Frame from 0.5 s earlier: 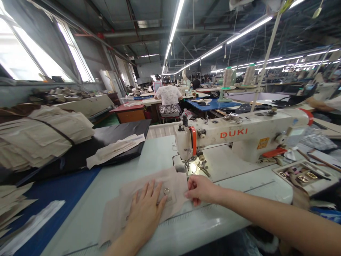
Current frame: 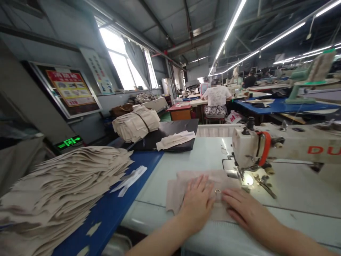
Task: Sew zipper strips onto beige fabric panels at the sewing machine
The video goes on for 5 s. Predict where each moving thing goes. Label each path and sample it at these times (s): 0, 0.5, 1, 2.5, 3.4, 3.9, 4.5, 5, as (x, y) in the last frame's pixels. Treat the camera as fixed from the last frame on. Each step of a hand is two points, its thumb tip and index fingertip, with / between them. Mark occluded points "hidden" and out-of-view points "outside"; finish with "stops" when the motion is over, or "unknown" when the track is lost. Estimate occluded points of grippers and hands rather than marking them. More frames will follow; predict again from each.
beige fabric panel with zipper: (201, 196) (203, 196) (203, 196) (195, 187) (197, 182) (196, 179) (198, 179) (197, 183)
small white label strip: hidden hidden (129, 171) (228, 183) (212, 175) (213, 175) (215, 175) (215, 177)
left hand: (210, 197)/(212, 184) (129, 178)/(132, 177) (129, 173)/(129, 177) (218, 184)/(226, 189) (225, 184)/(235, 188) (226, 185)/(236, 188) (228, 183)/(237, 187) (233, 189)/(238, 188)
right hand: (231, 210)/(222, 201) (228, 210)/(220, 199) (228, 211)/(220, 199) (238, 220)/(230, 200) (241, 218)/(232, 200) (241, 218)/(231, 199) (241, 218)/(231, 198) (242, 195)/(239, 193)

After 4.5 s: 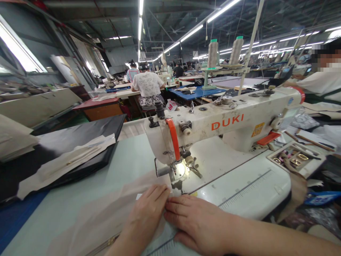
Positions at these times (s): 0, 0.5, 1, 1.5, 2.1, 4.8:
beige fabric panel with zipper: (109, 223) (113, 227) (117, 224) (124, 208) (126, 203) hidden
small white label strip: (140, 196) (141, 199) (145, 196) (150, 184) (150, 181) hidden
left hand: (158, 198)/(170, 193) (164, 202)/(172, 193) (166, 204)/(172, 188) (171, 192)/(177, 178) (172, 188)/(176, 176) unknown
right hand: (173, 243)/(162, 219) (175, 202)/(173, 199) (175, 191)/(176, 190) (178, 182)/(180, 182) (178, 179)/(180, 180) unknown

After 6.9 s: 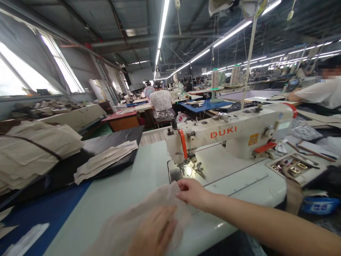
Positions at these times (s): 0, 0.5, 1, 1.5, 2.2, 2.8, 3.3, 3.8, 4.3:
beige fabric panel with zipper: (141, 224) (141, 221) (142, 221) (146, 220) (146, 220) (146, 220) (146, 220) (140, 217) (140, 216)
small white label strip: hidden hidden hidden hidden outside outside (152, 203) (181, 192) (181, 187)
left hand: (175, 223)/(178, 207) (175, 208)/(178, 189) (174, 218)/(176, 192) outside outside outside (141, 209)/(146, 206) (173, 199)/(177, 193) (177, 191)/(181, 190)

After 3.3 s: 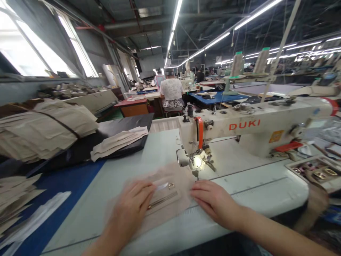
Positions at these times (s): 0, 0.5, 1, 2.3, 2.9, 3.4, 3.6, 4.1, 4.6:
beige fabric panel with zipper: (155, 199) (148, 199) (148, 197) (151, 194) (151, 192) (150, 192) (150, 192) (150, 190) (153, 182)
small white label strip: (161, 187) (190, 180) (189, 176) (192, 174) (192, 173) (191, 171) (191, 171) hidden hidden
left hand: (151, 191)/(155, 189) (182, 187)/(186, 181) (187, 179)/(190, 179) (185, 177)/(191, 177) (185, 176)/(191, 176) (185, 176)/(191, 177) (187, 176)/(192, 176) (187, 172)/(192, 166) (189, 164)/(191, 163)

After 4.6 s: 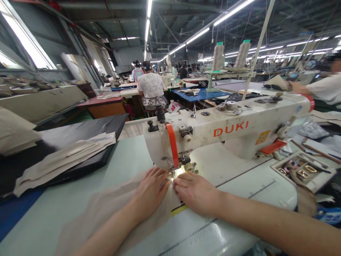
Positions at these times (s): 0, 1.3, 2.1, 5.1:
left hand: (169, 180)/(172, 178) (168, 191)/(176, 183) (168, 190)/(176, 183) unknown

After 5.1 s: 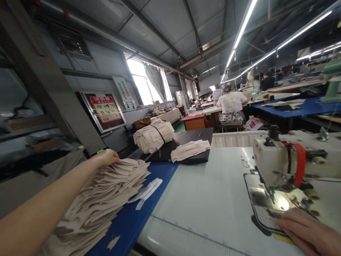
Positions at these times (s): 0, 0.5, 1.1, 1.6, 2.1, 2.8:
beige fabric panel with zipper: (116, 166) (118, 160) (111, 136) (223, 213) (218, 212) (224, 212)
left hand: (123, 159)/(118, 161) (124, 151)/(119, 153) (97, 109)/(95, 108) (265, 248)/(267, 230) (247, 222)/(247, 205) (230, 219)/(227, 196)

